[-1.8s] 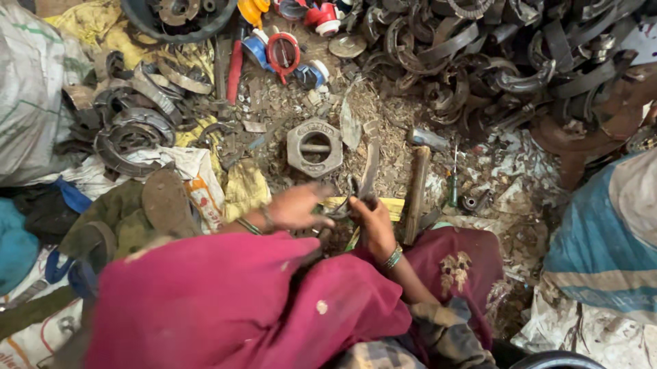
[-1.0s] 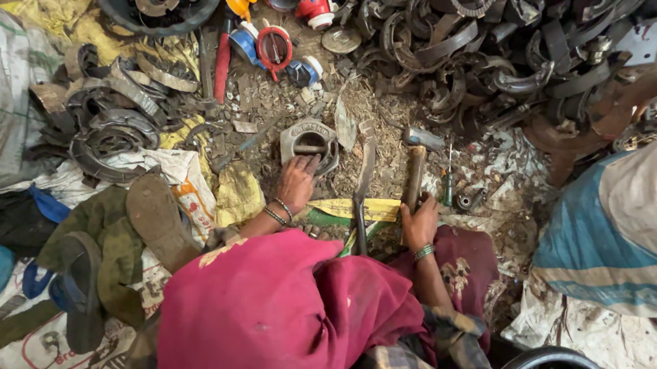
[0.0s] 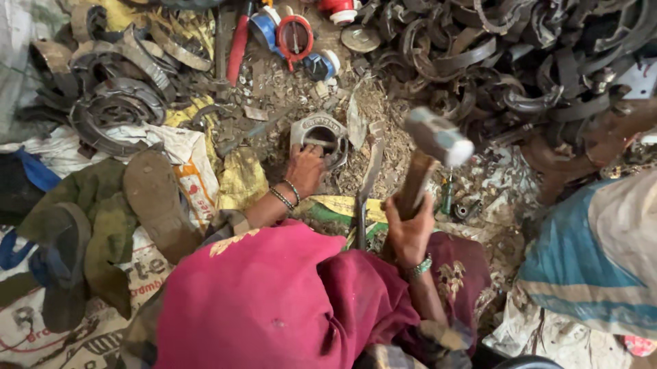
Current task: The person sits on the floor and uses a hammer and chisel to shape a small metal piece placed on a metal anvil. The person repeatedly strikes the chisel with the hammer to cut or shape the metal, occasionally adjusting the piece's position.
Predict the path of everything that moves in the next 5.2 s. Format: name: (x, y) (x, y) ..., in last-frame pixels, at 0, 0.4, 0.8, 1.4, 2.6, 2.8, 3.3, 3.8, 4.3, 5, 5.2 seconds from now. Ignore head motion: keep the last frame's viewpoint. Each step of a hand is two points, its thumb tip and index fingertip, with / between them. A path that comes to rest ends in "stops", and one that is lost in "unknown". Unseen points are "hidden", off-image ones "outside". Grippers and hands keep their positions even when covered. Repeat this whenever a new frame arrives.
wooden-handled hammer: (422, 167) (361, 175) (505, 175) (512, 168) (412, 168) (498, 188) (412, 181) (418, 185) (535, 203) (489, 193) (375, 186)
left hand: (322, 173)/(319, 170) (323, 170)/(322, 168) (325, 170)/(323, 170) (323, 173)/(322, 168) (324, 174)/(321, 173) (328, 174)/(326, 167) (315, 174)/(321, 156) (323, 175)/(328, 165) stops
right hand: (391, 202)/(411, 193) (353, 205)/(371, 188) (431, 190)/(455, 183) (434, 193)/(457, 187) (392, 209)/(403, 208) (420, 203)/(434, 200) (394, 214)/(402, 215) (387, 208)/(400, 194) (448, 208)/(452, 201) (428, 210)/(447, 202) (368, 210)/(379, 204)

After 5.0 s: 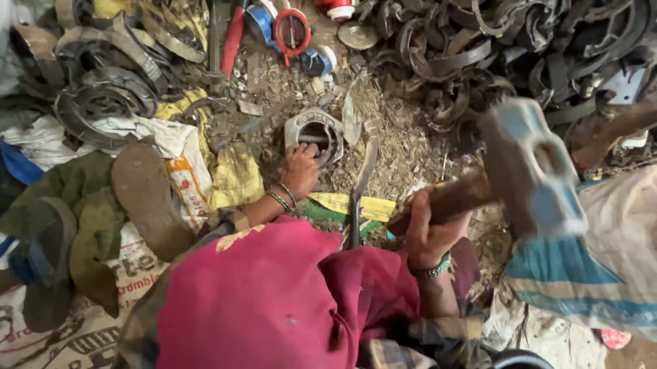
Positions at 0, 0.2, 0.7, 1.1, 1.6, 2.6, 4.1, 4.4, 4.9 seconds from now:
curved metal brake shoe: (331, 151) (332, 148) (328, 145) (328, 144) (325, 147) (329, 146) (328, 147) (320, 141) (329, 134)
wooden-handled hammer: (483, 187) (371, 180) (445, 161) (354, 181) (446, 181) (362, 183) (386, 187) (406, 195) (409, 193)
left hand: (318, 172)/(325, 157) (318, 170)/(323, 156) (315, 166)/(323, 154) (315, 159)/(322, 153) (316, 161)/(323, 151) (317, 158)/(325, 150) (310, 161)/(319, 152) (323, 147)/(324, 137) (336, 144)/(325, 120)
right hand: (423, 204)/(440, 197) (362, 206)/(373, 200) (404, 195)/(417, 189) (350, 211)/(364, 204) (394, 192)/(399, 190) (354, 209)/(364, 207) (377, 215)/(381, 217) (391, 208)/(389, 223) (393, 208)/(392, 213)

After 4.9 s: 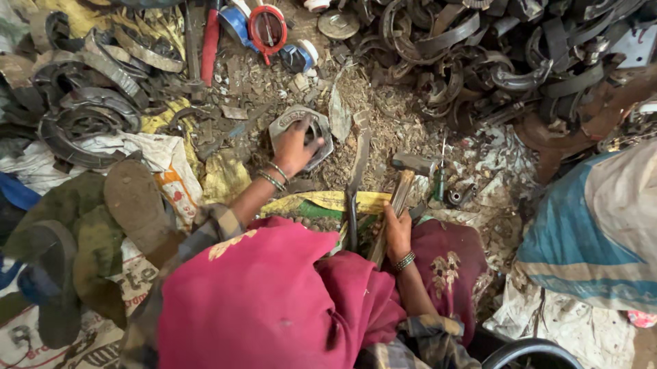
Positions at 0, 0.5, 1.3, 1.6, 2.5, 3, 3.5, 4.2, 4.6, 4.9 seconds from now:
curved metal brake shoe: (313, 133) (319, 151) (320, 145) (316, 143) (317, 151) (316, 149) stops
wooden-handled hammer: (402, 187) (399, 185) (386, 167) (386, 149) (485, 165) (386, 145) (347, 176) (349, 174) (486, 168) (342, 181)
left hand: (321, 142)/(308, 119) (309, 163)/(312, 147) (306, 166)/(306, 166) (305, 163)/(307, 158) (306, 166)/(309, 156) (310, 165)/(312, 162) (304, 155)/(307, 152) (305, 161)/(305, 161) (306, 163)/(308, 158) (304, 167)/(311, 151)
right hand: (387, 203)/(387, 209) (380, 207)/(385, 206) (362, 192)/(374, 174) (370, 189)/(377, 187) (416, 194)/(435, 185) (371, 187)/(378, 184) (339, 200)/(352, 193) (342, 202)/(358, 196) (414, 197)/(427, 188) (341, 211)/(354, 205)

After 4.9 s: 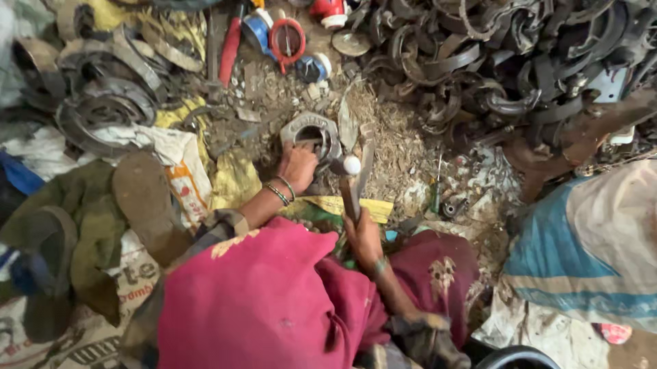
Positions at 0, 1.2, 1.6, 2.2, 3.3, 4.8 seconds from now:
wooden-handled hammer: (348, 187) (500, 194) (351, 197) (345, 184) (430, 171) (354, 188)
left hand: (310, 173)/(318, 158) (316, 173)/(322, 157) (311, 166)/(313, 159) (320, 168)/(322, 156) (316, 162)/(315, 162) (315, 157)/(316, 157)
right hand: (345, 216)/(358, 211) (432, 207)/(445, 195) (348, 221)/(360, 217) (349, 214)/(362, 210) (404, 202)/(403, 198) (348, 214)/(362, 210)

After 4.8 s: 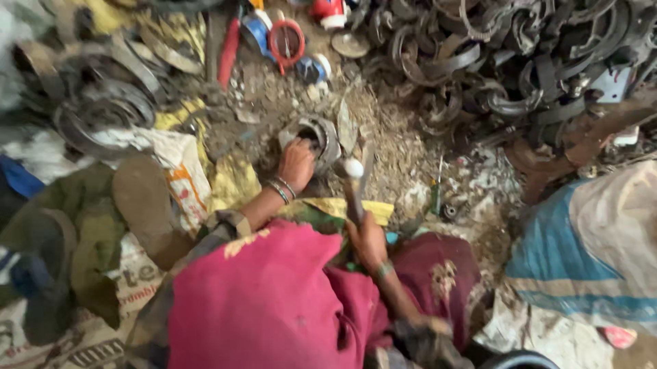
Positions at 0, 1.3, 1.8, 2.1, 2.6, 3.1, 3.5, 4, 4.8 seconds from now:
curved metal brake shoe: (320, 144) (320, 156) (316, 156) (323, 159) (323, 156) (319, 162) stops
wooden-handled hammer: (352, 190) (417, 193) stops
long curved machete: (364, 176) (364, 176) (363, 181) (374, 177) (354, 172) (441, 146) (349, 160) (332, 158) (481, 97)
left hand: (313, 159)/(314, 159) (312, 168)/(315, 144) (305, 174)/(312, 154) (313, 168)/(314, 152) (321, 166)/(318, 145) (307, 172)/(311, 154) (303, 169)/(309, 153) stops
right hand: (347, 216)/(361, 212) (367, 206)/(375, 199) (348, 220)/(362, 212) (362, 214)/(360, 222) (351, 220)/(360, 214) (374, 204)/(384, 202) (351, 210)/(359, 201) (349, 202)/(356, 195) (399, 175)/(407, 171)

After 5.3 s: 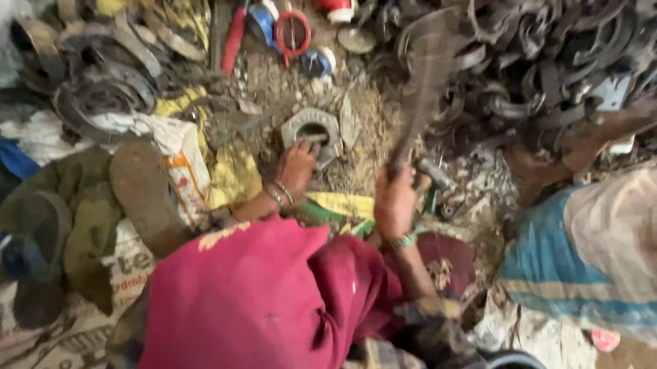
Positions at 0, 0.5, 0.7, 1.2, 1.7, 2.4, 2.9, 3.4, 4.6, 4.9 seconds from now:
long curved machete: (421, 97) (398, 113) (570, 177) (527, 99) (436, 92) (561, 144) (534, 117) (438, 106) (459, 105) (343, 155)
right hand: (387, 181)/(395, 175) (375, 186)/(384, 183) (427, 185)/(432, 180) (408, 177)/(416, 174) (391, 173)/(401, 170) (400, 180)/(410, 176) (407, 177)/(415, 176) (388, 183)/(403, 178) (395, 182)/(406, 178) (362, 197)/(369, 191)

